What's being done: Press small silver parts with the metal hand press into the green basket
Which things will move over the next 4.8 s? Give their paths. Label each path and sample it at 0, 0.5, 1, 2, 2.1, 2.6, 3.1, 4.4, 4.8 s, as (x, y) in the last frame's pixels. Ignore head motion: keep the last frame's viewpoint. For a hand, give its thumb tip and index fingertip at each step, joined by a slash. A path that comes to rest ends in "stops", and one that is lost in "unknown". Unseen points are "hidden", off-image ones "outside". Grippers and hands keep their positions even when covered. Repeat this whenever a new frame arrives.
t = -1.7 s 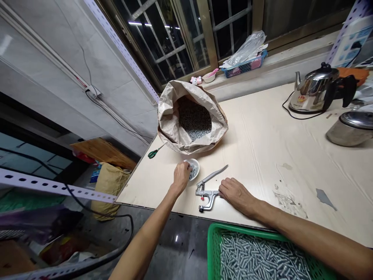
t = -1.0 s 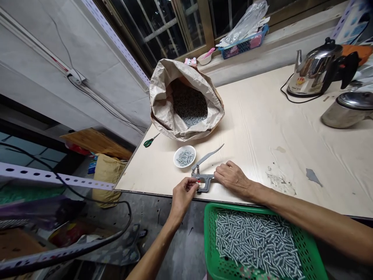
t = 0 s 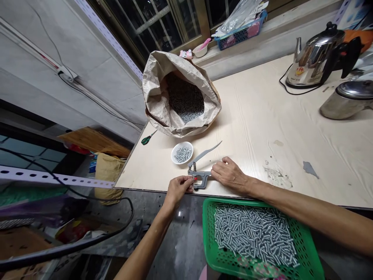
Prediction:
metal hand press pliers: (202, 173) (202, 174) (202, 175) (204, 177) (203, 177) (205, 176) (205, 176) (207, 177) (214, 173)
left hand: (195, 178)/(194, 180) (197, 181)/(194, 182) (198, 183)/(195, 186) (198, 186)/(195, 189) (198, 187)/(195, 189) (200, 188)/(195, 188) (203, 187)/(195, 188) (203, 182)/(197, 183) (217, 179)/(217, 164)
right hand: (212, 171)/(215, 174) (212, 171)/(216, 175) (212, 172)/(215, 175) (213, 174)/(216, 177) (213, 174)/(216, 177) (212, 176)/(215, 175) (211, 168)/(211, 165) (218, 179)/(218, 165) (221, 179)/(219, 168)

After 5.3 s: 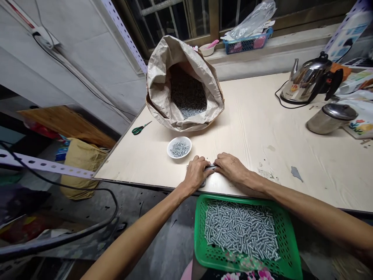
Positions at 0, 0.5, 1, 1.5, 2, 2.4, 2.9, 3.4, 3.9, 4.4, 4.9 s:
metal hand press pliers: (210, 166) (200, 183) (203, 178) (213, 161) (214, 161) (217, 163) (218, 164) (218, 160) (218, 160) (213, 165) (215, 165)
small silver pin: hidden hidden hidden hidden hidden hidden (191, 161) (206, 166) (201, 170) (193, 171) (203, 171)
left hand: (214, 170)/(211, 168) (178, 173)/(181, 172) (186, 174)/(188, 180) (202, 188)/(204, 189) (180, 153)/(176, 155) (177, 154)/(178, 155) (193, 158)/(190, 159) (213, 169)/(209, 166) (203, 172)/(200, 171) (197, 170)/(194, 168) (206, 168)/(203, 171)
right hand: (214, 168)/(217, 169) (211, 176)/(211, 170) (215, 172)/(216, 173) (226, 162)/(225, 163) (227, 162)/(226, 164) (224, 164)/(226, 165) (224, 164)/(224, 165) (207, 161)/(208, 165) (206, 165)/(207, 169) (212, 158)/(214, 159) (222, 165)/(223, 169)

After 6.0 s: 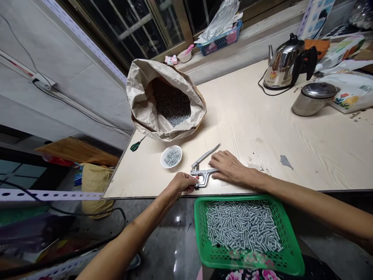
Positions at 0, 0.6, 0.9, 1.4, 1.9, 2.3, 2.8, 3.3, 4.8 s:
small silver pin: hidden hidden hidden hidden hidden hidden hidden (184, 168) (194, 174)
left hand: (202, 181)/(196, 183) (201, 179)/(195, 183) (212, 176)/(211, 160) (213, 171)/(210, 168) (200, 181)/(195, 187) (198, 192)/(197, 195) (177, 154)/(178, 155) (183, 168)/(184, 169) (197, 173)/(195, 175)
right hand: (212, 174)/(211, 165) (215, 173)/(213, 162) (216, 175)/(211, 163) (215, 169)/(216, 166) (211, 171)/(211, 171) (213, 166)/(213, 168) stops

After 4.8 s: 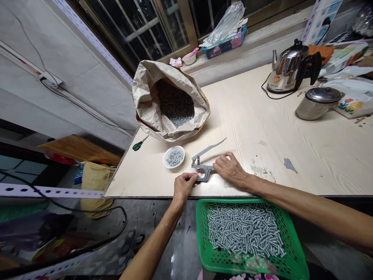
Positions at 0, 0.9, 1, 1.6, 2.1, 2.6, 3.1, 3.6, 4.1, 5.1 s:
metal hand press pliers: (206, 166) (206, 173) (206, 174) (212, 171) (212, 169) (203, 174) stops
small silver pin: (197, 175) (198, 184) (198, 184) hidden hidden (196, 183) (195, 181) hidden hidden hidden
small silver pin: hidden hidden hidden hidden hidden hidden hidden hidden (171, 155) (193, 178)
left hand: (199, 173)/(198, 176) (204, 182)/(197, 186) (203, 182)/(197, 186) (214, 176)/(213, 162) (213, 171)/(211, 170) (197, 178)/(191, 185) (197, 179)/(190, 188) (180, 166)/(181, 169) (171, 155)/(172, 156) (193, 178)/(194, 180)
right hand: (216, 165)/(217, 169) (217, 177)/(210, 156) (216, 176)/(211, 158) (219, 177)/(215, 165) (217, 167)/(218, 168) (214, 174)/(215, 172) (214, 170)/(215, 172) stops

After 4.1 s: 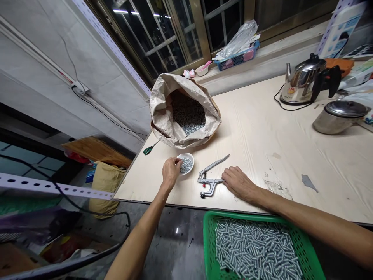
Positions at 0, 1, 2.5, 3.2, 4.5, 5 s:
small silver pin: (181, 161) (202, 187) (205, 198) hidden (205, 196) (200, 191)
left hand: (182, 161)/(182, 162) (203, 187)/(203, 189) (210, 197)/(201, 202) (213, 190)/(208, 184) (207, 194)/(201, 201) (205, 187)/(199, 196)
right hand: (224, 180)/(225, 183) (225, 179)/(226, 184) (223, 189)/(222, 176) (227, 186)/(225, 173) (224, 184)/(225, 185) (226, 182)/(226, 184)

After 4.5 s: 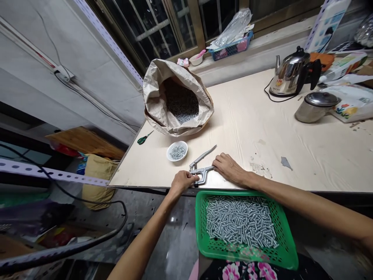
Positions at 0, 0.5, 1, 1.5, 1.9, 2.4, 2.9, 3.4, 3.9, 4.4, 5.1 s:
metal hand press pliers: (203, 170) (203, 166) (202, 166) (202, 166) (202, 166) (202, 167) (203, 171) (204, 171) (204, 171) (212, 167) (205, 171)
small silver pin: hidden hidden hidden hidden (192, 170) (194, 175) (196, 180) (196, 179) (196, 180) hidden hidden
left hand: (198, 177)/(192, 183) (196, 170)/(191, 178) (172, 157)/(172, 159) (170, 155)/(172, 157) (193, 169)/(193, 173) (194, 173)/(194, 178) (198, 179)/(193, 185) (196, 179)/(194, 185) (197, 178)/(194, 185) (212, 173)/(212, 161) (197, 165)/(197, 165)
right hand: (214, 168)/(215, 168) (215, 166)/(216, 168) (215, 166)/(215, 168) (215, 166)/(214, 168) (215, 165)/(216, 168) (214, 165)/(216, 168) (213, 167)/(214, 166) (211, 176)/(205, 154) (214, 175)/(212, 161) (218, 174)/(216, 162) (218, 176)/(214, 161)

